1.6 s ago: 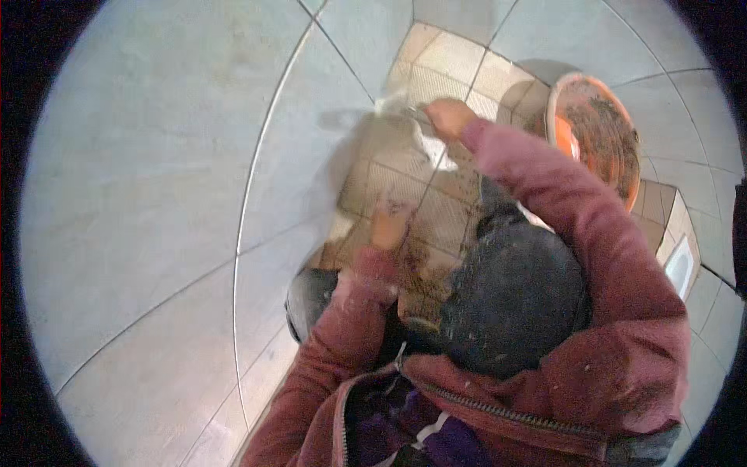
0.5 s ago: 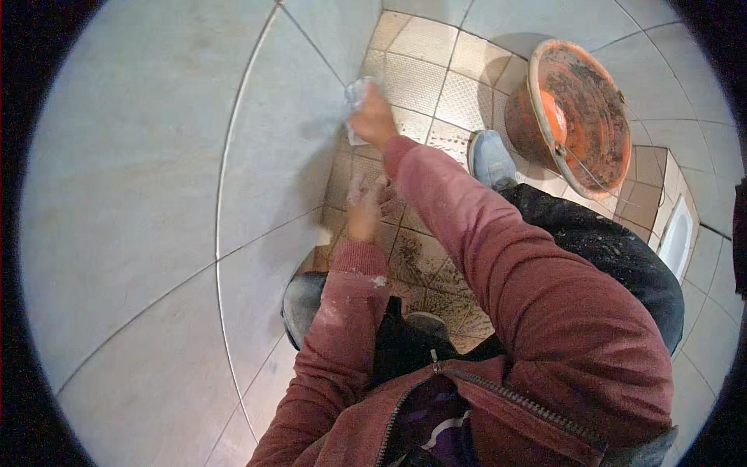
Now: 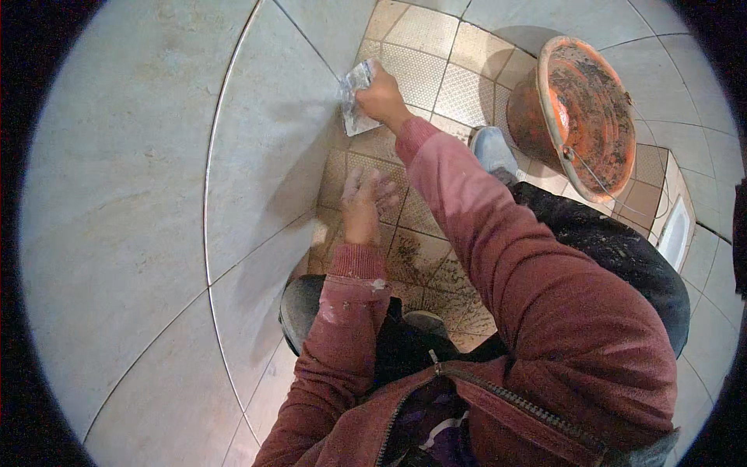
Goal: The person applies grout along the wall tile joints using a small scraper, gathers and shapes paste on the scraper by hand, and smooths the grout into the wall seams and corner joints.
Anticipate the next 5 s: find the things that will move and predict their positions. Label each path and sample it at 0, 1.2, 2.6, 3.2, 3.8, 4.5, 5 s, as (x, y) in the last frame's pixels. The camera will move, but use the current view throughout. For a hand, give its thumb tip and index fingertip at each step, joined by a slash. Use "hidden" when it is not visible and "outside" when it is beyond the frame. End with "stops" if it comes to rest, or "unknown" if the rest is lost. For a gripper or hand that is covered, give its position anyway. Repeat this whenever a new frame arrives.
small rectangular metal scraper: (362, 98) (349, 107) (348, 106) (348, 101) (339, 91) (341, 107) (338, 99)
left hand: (373, 174)/(361, 167) (347, 96)/(343, 105) (355, 95)/(349, 102) (344, 100)/(338, 85) (338, 91)/(326, 75) (345, 103)/(334, 97) (334, 94)/(325, 80)
right hand: (358, 92)/(365, 71) (356, 126)/(355, 114) (345, 113)/(344, 110) (343, 96)/(345, 91) (338, 87)/(331, 94) (345, 100)/(339, 103) (335, 90)/(336, 93)

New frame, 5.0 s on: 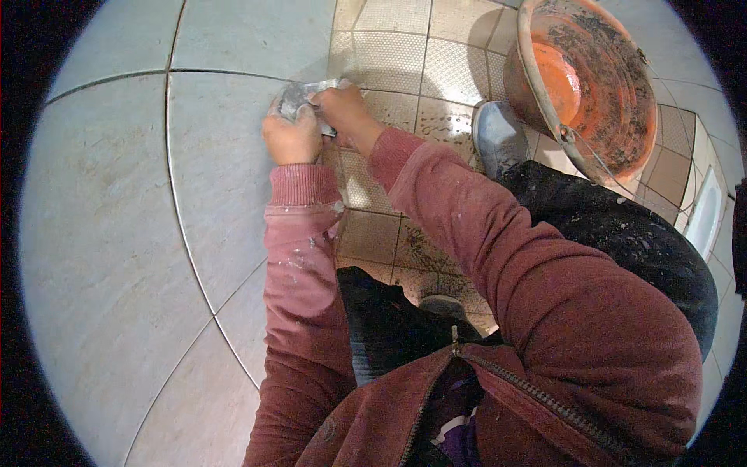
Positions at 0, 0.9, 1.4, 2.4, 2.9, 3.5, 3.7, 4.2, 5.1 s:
small rectangular metal scraper: (313, 106) (294, 120) (310, 110) (279, 113) (313, 72) (311, 75) (343, 96) (332, 103) (292, 107)
left hand: (304, 107)/(294, 92) (286, 126)/(273, 116) (303, 111)/(290, 97) (271, 120)/(252, 100) (336, 207)/(296, 188) (369, 201)/(336, 181) (367, 202)/(334, 184) (353, 160)/(319, 145) (278, 111)/(260, 101)
right hand: (310, 98)/(313, 98) (284, 106)/(283, 103) (307, 97)/(306, 106) (283, 101)/(286, 103) (314, 66)/(318, 47) (328, 76)/(309, 65) (344, 100)/(329, 87) (325, 90)/(323, 88) (290, 94)/(290, 92)

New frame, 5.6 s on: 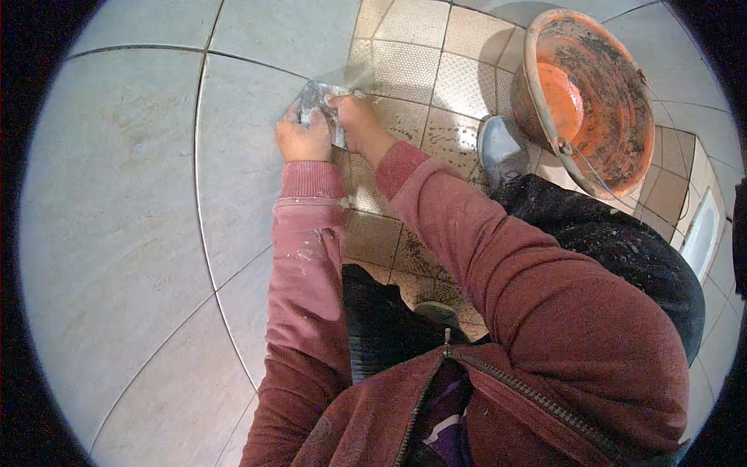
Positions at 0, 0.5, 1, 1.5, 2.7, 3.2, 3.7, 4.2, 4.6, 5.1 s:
small rectangular metal scraper: (327, 111) (315, 110) (321, 110) (322, 111) (330, 113) (300, 69) (331, 109) (323, 107) (286, 116) (342, 109)
left hand: (317, 110)/(305, 98) (301, 111)/(290, 97) (316, 108)/(299, 98) (315, 104)/(299, 98) (337, 106)/(329, 109) (299, 73)/(283, 67) (327, 106)/(320, 98) (318, 106)/(304, 92) (290, 130)/(275, 115) (344, 106)/(339, 115)
right hand: (327, 100)/(329, 100) (312, 97)/(317, 96) (325, 96)/(322, 99) (321, 96)/(318, 99) (336, 101)/(331, 104) (303, 56)/(302, 64) (334, 97)/(335, 104) (325, 97)/(333, 93) (292, 102)/(291, 96) (338, 102)/(337, 104)

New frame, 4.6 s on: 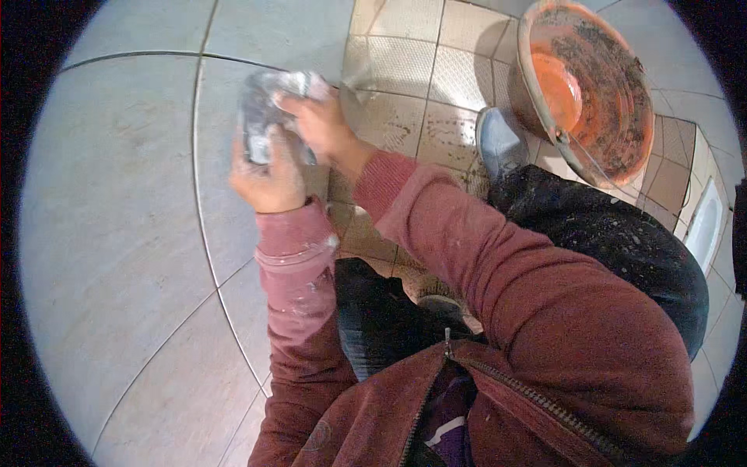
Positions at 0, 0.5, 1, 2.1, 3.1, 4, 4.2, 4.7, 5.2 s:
small rectangular metal scraper: (282, 114) (339, 105) (334, 98) (338, 104) (317, 97) (382, 0) outside (349, 110) (346, 103)
left hand: (287, 128)/(272, 114) (341, 102)/(337, 111) (331, 100)/(329, 102) (343, 98)/(339, 104) (319, 97)/(318, 99) (315, 109)/(298, 80) (350, 121)/(331, 92) (360, 116)/(357, 121) (346, 100)/(349, 102)
right hand: (288, 100)/(287, 95) (335, 99)/(335, 101) (329, 92)/(330, 94) (341, 97)/(344, 103) (321, 92)/(322, 96) outside outside (356, 97)/(355, 103) (346, 91)/(343, 100)

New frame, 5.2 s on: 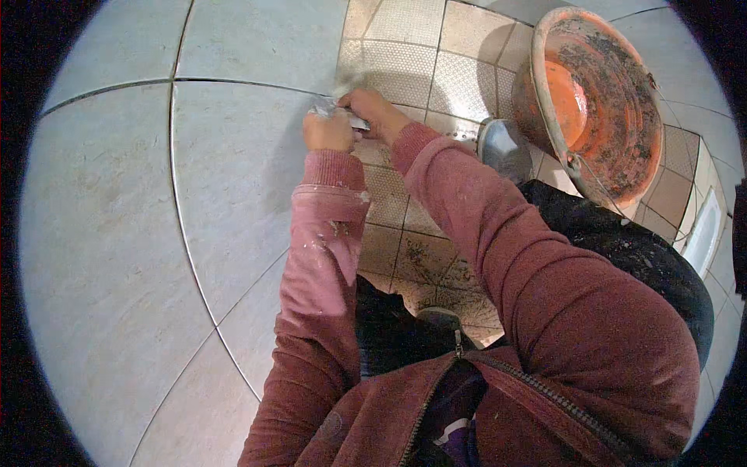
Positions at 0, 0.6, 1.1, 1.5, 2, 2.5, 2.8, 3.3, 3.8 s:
small rectangular metal scraper: (340, 113) (309, 102) (256, 59) (375, 33) (352, 110) (351, 101) (354, 99) (342, 61) (349, 109)
left hand: (339, 111)/(343, 114) (311, 105)/(313, 107) (262, 158)/(247, 133) (324, 133)/(308, 103) (385, 262)/(376, 241) (379, 249)/(372, 234) stops
right hand: (339, 100)/(336, 109) (310, 92)/(314, 98) (281, 8)/(276, 15) (387, 25)/(390, 23) (343, 100)/(350, 85) (350, 95)/(348, 93) (350, 98)/(349, 101) (337, 73)/(330, 70) (348, 99)/(348, 102)

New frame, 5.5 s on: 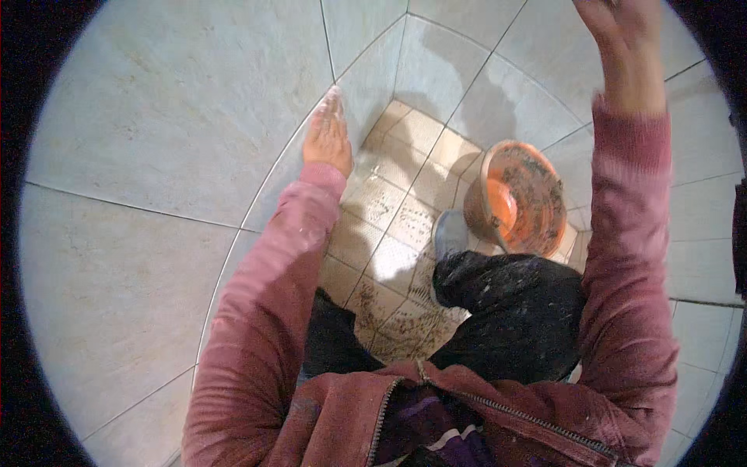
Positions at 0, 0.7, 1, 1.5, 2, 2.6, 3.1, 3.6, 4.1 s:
small rectangular metal scraper: hidden (403, 63) (389, 65) (374, 81) (411, 45) (381, 74) (380, 69) (412, 35) (412, 53)
left hand: (341, 134)/(337, 105) (208, 309)/(147, 311) (199, 319)/(133, 322) (227, 276)/(168, 256) (334, 128)/(328, 61) (339, 126)/(348, 75) (325, 141)/(343, 107) (324, 145)/(340, 118) (363, 133)/(367, 97)

